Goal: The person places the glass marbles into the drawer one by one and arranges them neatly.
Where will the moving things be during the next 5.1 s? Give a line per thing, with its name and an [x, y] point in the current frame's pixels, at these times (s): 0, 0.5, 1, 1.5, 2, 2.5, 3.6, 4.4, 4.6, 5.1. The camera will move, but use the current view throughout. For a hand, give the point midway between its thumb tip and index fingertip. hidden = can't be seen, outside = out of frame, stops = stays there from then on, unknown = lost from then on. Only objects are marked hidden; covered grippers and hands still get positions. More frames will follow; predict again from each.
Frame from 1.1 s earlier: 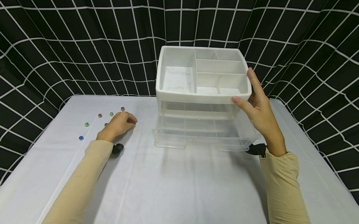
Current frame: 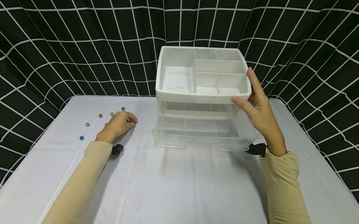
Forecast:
glass marble with orange-brown core: hidden hidden [134, 120] [136, 117] [136, 114] [136, 111] [141, 106] [147, 104] [150, 103] [161, 104]
left hand: [138, 123] [139, 122] [139, 120] [140, 117] [141, 114] [141, 111] [146, 107] [152, 105] [156, 104] [167, 105]

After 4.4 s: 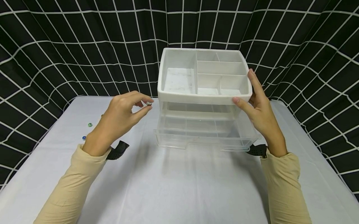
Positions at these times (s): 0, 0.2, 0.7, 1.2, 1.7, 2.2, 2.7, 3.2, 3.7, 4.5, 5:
glass marble with orange-brown core: [149, 105] [152, 103] [163, 104] [172, 107] [175, 110] [178, 115] [180, 119] [179, 121] hidden hidden hidden
left hand: [154, 105] [157, 105] [169, 106] [177, 108] [181, 111] [183, 117] [184, 121] [184, 123] [182, 118] [162, 112] [153, 114]

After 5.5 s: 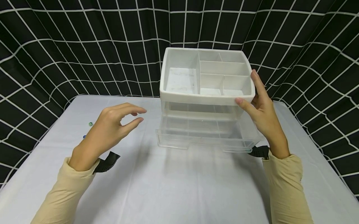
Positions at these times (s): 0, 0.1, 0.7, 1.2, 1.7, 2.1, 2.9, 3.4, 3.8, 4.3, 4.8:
left hand: [147, 116] [145, 117] [136, 120] [128, 122] [125, 122] [124, 123] [118, 124] [116, 124] [114, 126] [112, 128] [110, 131]

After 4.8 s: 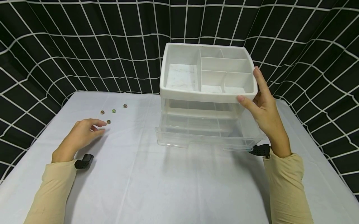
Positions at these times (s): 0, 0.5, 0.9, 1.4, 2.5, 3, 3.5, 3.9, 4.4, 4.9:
yellow-green glass marble: [102, 132] [102, 132] [102, 132] [105, 135] [110, 131] [115, 131] [120, 129] [124, 127] [127, 126] [129, 124]
left hand: [109, 128] [108, 131] [108, 133] [109, 136] [115, 133] [120, 131] [125, 130] [130, 128] [132, 127] [134, 125]

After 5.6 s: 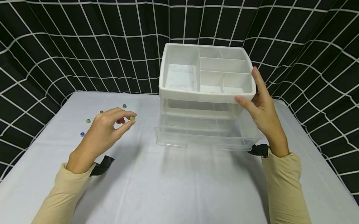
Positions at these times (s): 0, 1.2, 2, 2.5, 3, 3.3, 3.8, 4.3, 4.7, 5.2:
yellow-green glass marble: [132, 118] [149, 110] [169, 107] [179, 108] [183, 113] [183, 116] [183, 121] [182, 123] [224, 141] [224, 141]
left hand: [138, 119] [155, 111] [175, 109] [185, 109] [187, 115] [187, 118] [187, 124] [186, 125] [188, 121] [180, 114]

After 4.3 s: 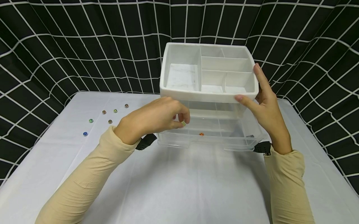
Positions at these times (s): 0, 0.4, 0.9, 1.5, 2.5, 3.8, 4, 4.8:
yellow-green glass marble: [183, 123] [226, 141] stops
left hand: [188, 125] [189, 121] [181, 114] [168, 108] [155, 105] [145, 104] [142, 104] [136, 104]

